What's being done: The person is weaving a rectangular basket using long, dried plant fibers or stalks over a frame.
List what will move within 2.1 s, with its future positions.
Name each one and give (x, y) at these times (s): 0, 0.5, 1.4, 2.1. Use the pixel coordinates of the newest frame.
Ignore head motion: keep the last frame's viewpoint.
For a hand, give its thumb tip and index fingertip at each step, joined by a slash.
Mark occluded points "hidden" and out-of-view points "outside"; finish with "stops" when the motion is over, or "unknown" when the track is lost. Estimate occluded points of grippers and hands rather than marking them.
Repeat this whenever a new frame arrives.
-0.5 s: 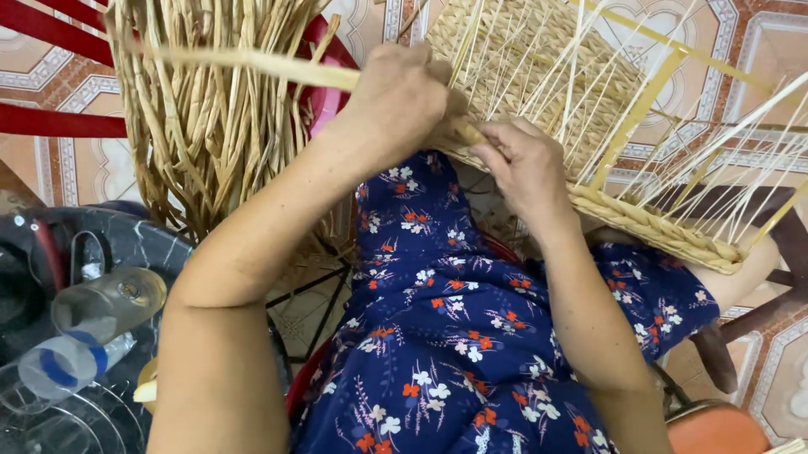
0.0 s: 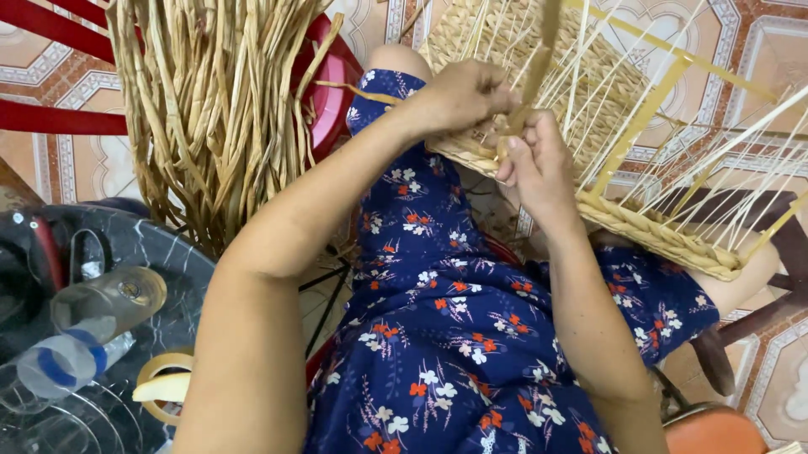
long dried fiber strand: (540, 63) (318, 99) (322, 70) (299, 145)
left hand: (505, 99)/(501, 113) (473, 127)/(457, 94) (472, 126)/(449, 120) (462, 125)/(451, 89)
right hand: (509, 135)/(511, 123) (491, 139)/(490, 130) (478, 126)/(478, 128) (468, 132)/(460, 123)

